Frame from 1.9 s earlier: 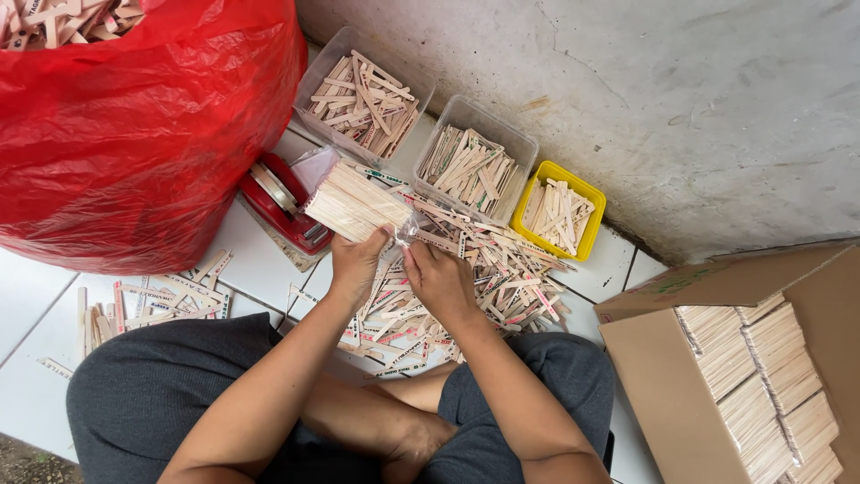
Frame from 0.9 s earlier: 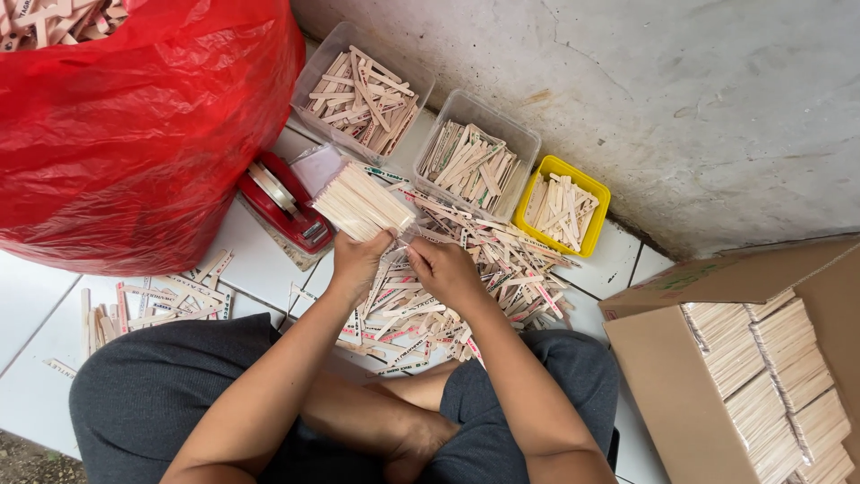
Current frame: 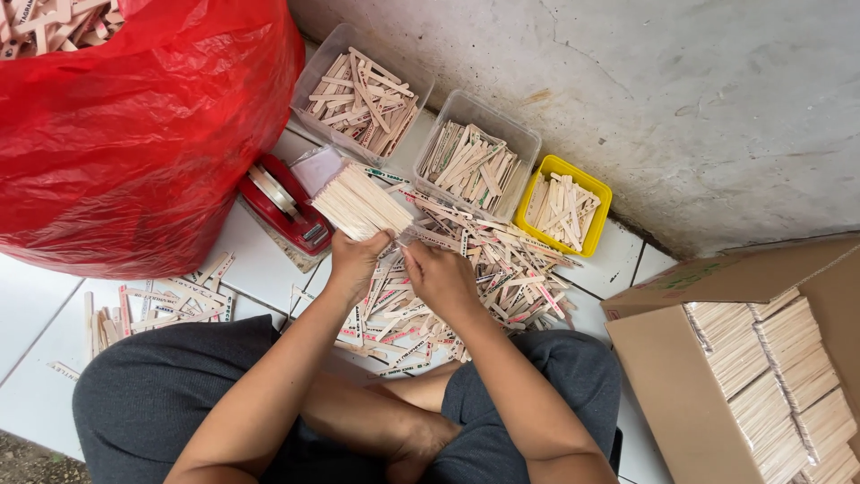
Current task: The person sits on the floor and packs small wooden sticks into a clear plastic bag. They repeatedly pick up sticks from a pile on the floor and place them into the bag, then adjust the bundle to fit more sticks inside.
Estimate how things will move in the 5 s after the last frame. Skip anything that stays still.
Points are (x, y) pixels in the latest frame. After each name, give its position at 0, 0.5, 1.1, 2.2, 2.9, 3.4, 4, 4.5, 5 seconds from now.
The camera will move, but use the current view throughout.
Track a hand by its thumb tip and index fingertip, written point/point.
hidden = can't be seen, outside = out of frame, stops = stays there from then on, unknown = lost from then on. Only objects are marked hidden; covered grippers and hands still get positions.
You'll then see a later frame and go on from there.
clear plastic bag of wooden sticks: (364, 206) (364, 212) (363, 207) (362, 206) (358, 202) (357, 202) (384, 212) (393, 220) (392, 219)
flat wooden stick: (399, 242) (402, 242) (401, 240) (398, 245) (408, 241) (406, 245) (411, 255) hidden hidden
left hand: (390, 238)/(369, 217) (396, 228)/(374, 212) (398, 228)/(376, 207) (396, 228)/(368, 203) (383, 226)/(366, 210) (362, 210)/(362, 210) (398, 225)/(394, 220) (406, 231)/(402, 224) (400, 225)/(398, 225)
right hand: (403, 256)/(415, 266) (408, 252)/(414, 263) (403, 250)/(408, 269) (402, 256)/(417, 265) (428, 253)/(427, 254) (419, 258)/(427, 266) (410, 251)/(412, 261) (405, 263)/(415, 227) (408, 255)/(411, 228)

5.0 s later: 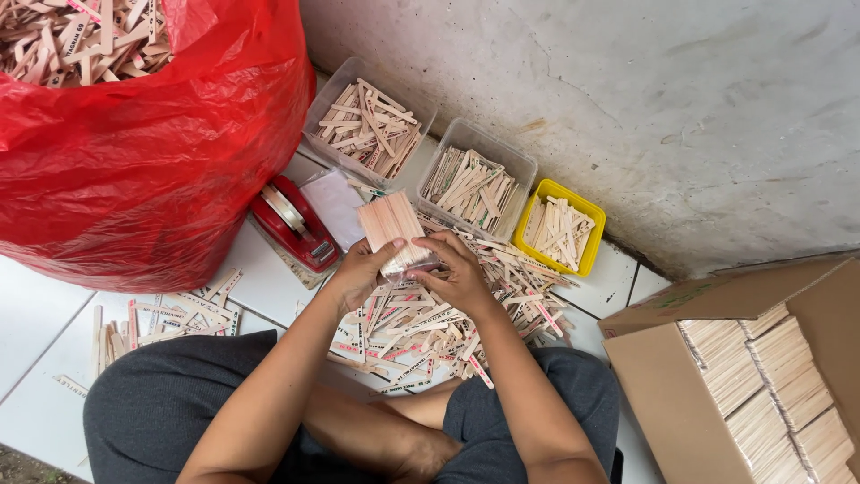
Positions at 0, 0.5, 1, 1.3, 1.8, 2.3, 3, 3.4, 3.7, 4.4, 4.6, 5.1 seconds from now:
clear plastic bag of wooden sticks: (396, 234) (409, 258) (406, 256) (404, 256) (400, 247) (374, 249) (375, 257) (375, 254) (379, 253) (378, 244) (380, 247) (370, 239)
left hand: (404, 240)/(402, 240) (406, 259)/(389, 217) (405, 238)/(398, 239) (401, 235)/(394, 235) (407, 260)/(399, 241) (375, 252)/(371, 239) (380, 257)/(375, 249) (371, 250)/(370, 244) (375, 247)/(365, 234) (386, 244)/(383, 230) (380, 247)/(382, 233) (365, 245)/(364, 226)
right hand: (412, 268)/(415, 242) (429, 246)/(431, 237) (404, 277)/(410, 262) (402, 278)/(408, 260) (403, 276)/(404, 254) (385, 248)/(388, 240) (385, 250)/(382, 244) (390, 248)/(387, 244) (400, 245)/(392, 241) (426, 259)/(420, 252) (424, 256)/(424, 246) (432, 247)/(434, 237)

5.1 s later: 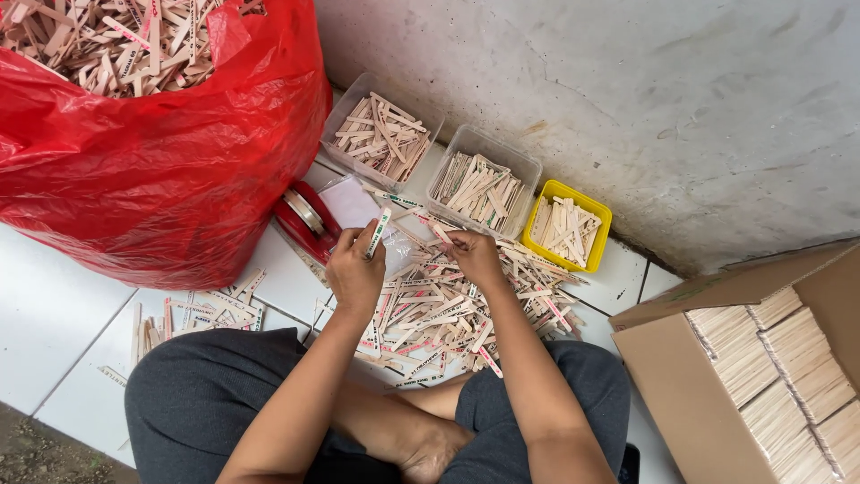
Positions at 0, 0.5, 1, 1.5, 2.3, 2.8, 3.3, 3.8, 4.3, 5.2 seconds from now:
clear plastic bag of wooden sticks: (382, 238) (372, 228) (363, 223) (356, 229) (365, 229) (360, 225) (356, 227) (359, 227) (356, 225) (380, 230)
flat wooden stick: (441, 233) (446, 231) (419, 245) (394, 263) (396, 267) (394, 263) (392, 261) (393, 260) (392, 260) (415, 265)
left hand: (377, 244)/(376, 226) (362, 226)/(386, 216) (375, 226)/(376, 230) (385, 228)/(366, 225) (392, 228)/(373, 228) (391, 226)/(367, 222) (391, 225)/(366, 222) (393, 227)/(365, 225) (390, 228)/(363, 223) (408, 233)/(385, 233)
right hand: (441, 247)/(443, 237) (450, 250)/(451, 241) (429, 259)/(421, 256) (400, 274)/(404, 276) (401, 275)/(404, 282) (400, 274)/(402, 281) (398, 272)/(397, 271) (402, 275)/(403, 274) (398, 268)/(402, 278) (420, 280)/(423, 282)

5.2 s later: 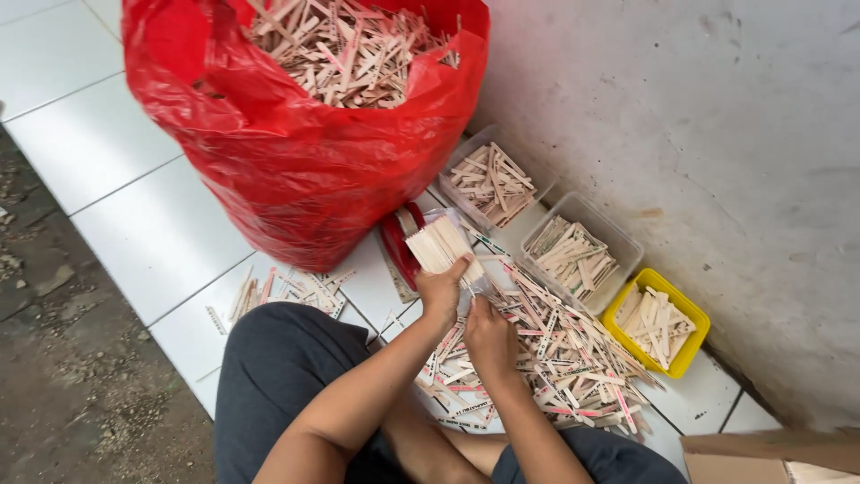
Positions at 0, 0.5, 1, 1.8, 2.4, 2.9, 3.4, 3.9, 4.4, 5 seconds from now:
clear plastic bag of wooden sticks: (445, 250) (438, 252) (429, 234) (428, 230) (437, 235) (438, 239) (432, 236) (429, 233) (428, 244) (433, 241)
flat wooden stick: (472, 290) (471, 278) (463, 274) (460, 274) (461, 279) (462, 281) (458, 276) (459, 274) (465, 272) (466, 277)
left hand: (471, 259)/(447, 254) (482, 268)/(457, 263) (454, 246)/(437, 239) (460, 246)/(444, 239) (469, 258)/(451, 249) (468, 258)/(454, 254) (464, 251)/(445, 250) (465, 246)/(448, 244) (458, 239)/(445, 247) (470, 252)/(453, 247)
right hand: (474, 305)/(476, 308) (474, 292)/(477, 294) (463, 284)/(466, 284) (464, 286)/(464, 284) (467, 288)/(471, 298) (465, 295)/(467, 302) (463, 287)/(465, 294) (461, 283)/(459, 281) (466, 282)/(469, 273) (468, 288)/(467, 287)

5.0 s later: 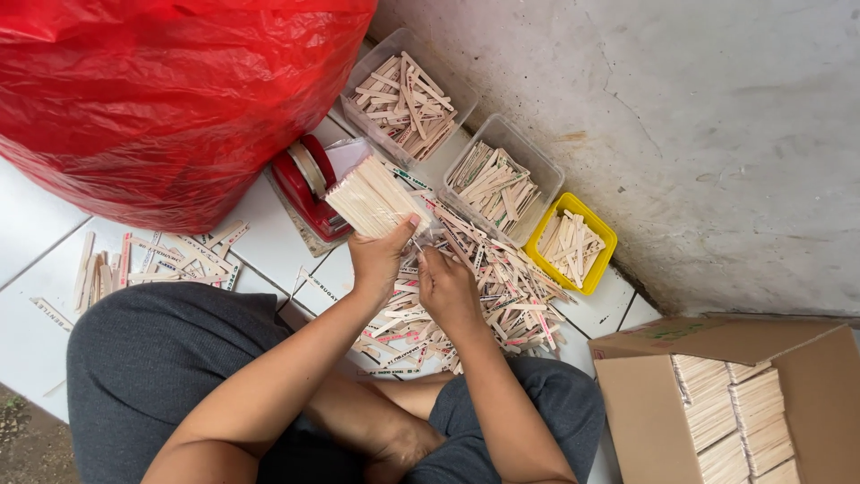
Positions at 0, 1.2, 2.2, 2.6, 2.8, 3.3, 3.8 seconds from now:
clear plastic bag of wooden sticks: (379, 203) (390, 202) (385, 216) (384, 223) (391, 229) (394, 233) (399, 237)
left hand: (422, 216)/(402, 210) (405, 197)/(393, 201) (396, 200)/(378, 193) (397, 205)/(384, 202) (403, 218)/(389, 214) (410, 217)/(394, 202) (412, 230)/(406, 210)
right hand: (421, 259)/(419, 256) (426, 260)/(429, 256) (430, 259)/(431, 254) (428, 262)/(428, 257) (416, 267)/(421, 262) (420, 275)/(441, 238) (408, 283)/(415, 248)

